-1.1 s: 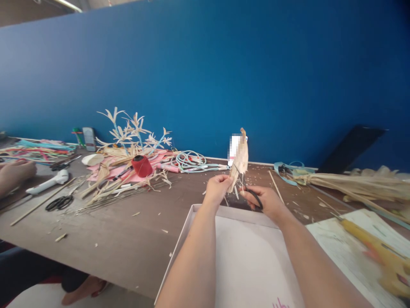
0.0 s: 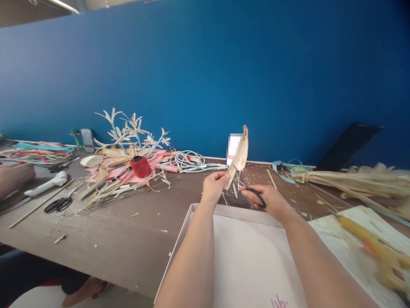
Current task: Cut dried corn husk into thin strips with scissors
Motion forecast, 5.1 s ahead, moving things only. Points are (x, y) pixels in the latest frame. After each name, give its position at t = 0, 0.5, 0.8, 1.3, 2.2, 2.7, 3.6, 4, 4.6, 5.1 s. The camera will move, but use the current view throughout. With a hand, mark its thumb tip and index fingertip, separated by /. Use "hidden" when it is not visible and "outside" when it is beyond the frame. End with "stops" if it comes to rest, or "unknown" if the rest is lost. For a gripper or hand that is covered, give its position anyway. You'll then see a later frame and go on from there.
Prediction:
dried corn husk: (240, 157) (243, 158) (245, 156) (246, 157) (220, 154) (221, 153) (204, 158) (206, 160) (205, 163) (212, 151)
black-handled scissors: (249, 189) (250, 190) (252, 189) (251, 189) (278, 186) (306, 183) (241, 195) (242, 196) (244, 194) (243, 197)
left hand: (230, 175)/(229, 175) (229, 173)/(228, 174) (233, 178)/(231, 180) (234, 178)/(231, 181) (221, 174)/(220, 176) (221, 174)/(221, 176) (227, 172)/(223, 175) (228, 172)/(226, 174) (228, 172)/(226, 175) (224, 172)/(226, 173)

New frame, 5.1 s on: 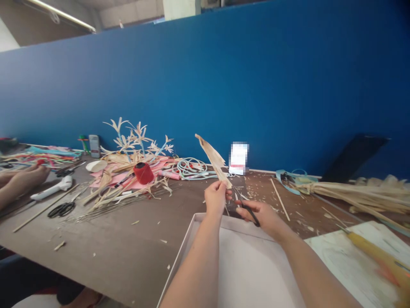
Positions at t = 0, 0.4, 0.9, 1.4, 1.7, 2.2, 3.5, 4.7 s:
dried corn husk: (215, 159) (221, 159) (221, 158) (227, 160) (229, 161) (226, 165) (231, 169) (228, 169)
left hand: (226, 181)/(228, 182) (230, 183)/(232, 184) (230, 182)/(232, 185) (234, 184)/(237, 188) (237, 186)/(239, 190) (230, 182)/(231, 183) (235, 184)/(234, 185) (233, 184)/(233, 186)

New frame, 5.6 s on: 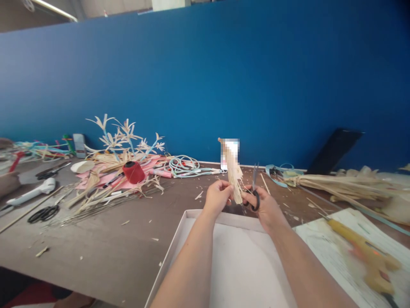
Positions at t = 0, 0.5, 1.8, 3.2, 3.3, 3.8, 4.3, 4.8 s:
dried corn husk: (233, 169) (237, 170) (217, 164) (197, 162) (197, 162) (199, 165) (200, 159) (203, 155)
black-handled scissors: (254, 189) (252, 191) (257, 187) (237, 204) (237, 204) (238, 202) (241, 196) (239, 204)
left hand: (233, 186)/(232, 187) (234, 185)/(232, 186) (219, 179)/(218, 179) (213, 174)/(210, 177) (213, 174)/(211, 177) (217, 175)/(214, 178) (217, 176)/(217, 179) (214, 175)/(215, 177)
right hand: (244, 193)/(245, 188) (242, 195)/(242, 188) (245, 190)/(247, 186) (230, 205)/(227, 197) (229, 205)/(228, 197) (230, 201)/(229, 198) (235, 195)/(234, 194) (232, 207)/(230, 200)

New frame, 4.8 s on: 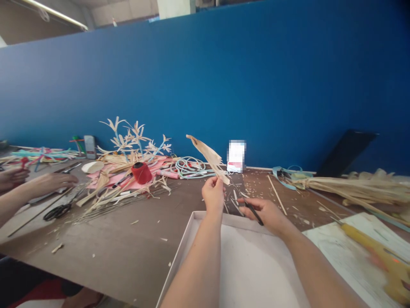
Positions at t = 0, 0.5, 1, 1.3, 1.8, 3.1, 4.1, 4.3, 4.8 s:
dried corn husk: (210, 157) (221, 156) (224, 156) (224, 156) (224, 157) (232, 163) (238, 165) (238, 165) (247, 164)
black-handled scissors: (248, 206) (249, 204) (249, 203) (248, 202) (248, 204) (250, 203) (252, 201) stops
left hand: (222, 177)/(222, 178) (229, 179)/(230, 181) (231, 179)/(231, 181) (231, 180)/(231, 181) (230, 179)/(231, 183) (238, 183)/(239, 188) (240, 187)/(241, 191) (239, 186)/(240, 189) (237, 185)/(238, 186)

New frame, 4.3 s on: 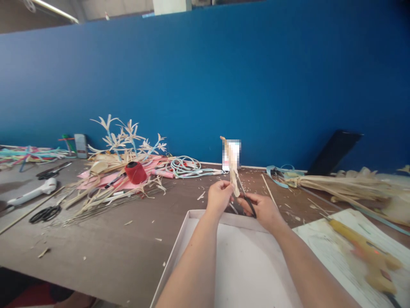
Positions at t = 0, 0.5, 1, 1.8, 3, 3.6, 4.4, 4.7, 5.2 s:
dried corn husk: (233, 164) (242, 163) (244, 165) (248, 166) (249, 165) (216, 155) (220, 155) (220, 156) (218, 160)
left hand: (234, 184)/(235, 188) (231, 184)/(233, 185) (234, 185)/(235, 187) (229, 181)/(229, 183) (234, 189)/(232, 191) (230, 182)/(227, 182) (231, 183)/(231, 185) (231, 183)/(230, 185) (229, 180)/(227, 182)

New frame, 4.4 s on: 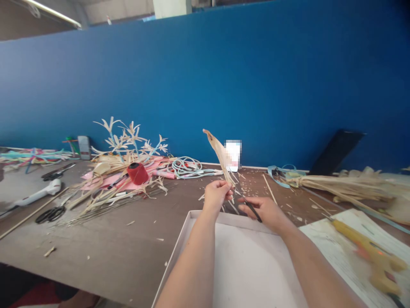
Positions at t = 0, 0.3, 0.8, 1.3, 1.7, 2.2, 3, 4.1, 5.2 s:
dried corn husk: (220, 156) (221, 156) (219, 161) (215, 159) (218, 157) (222, 158) (224, 163) (226, 165) (223, 169)
left hand: (232, 183)/(231, 185) (231, 183)/(231, 185) (230, 180)/(228, 182) (226, 179)/(224, 181) (225, 179)/(224, 180) (229, 181)/(228, 183) (231, 184)/(230, 185) (232, 184)/(231, 185) (228, 180)/(226, 182)

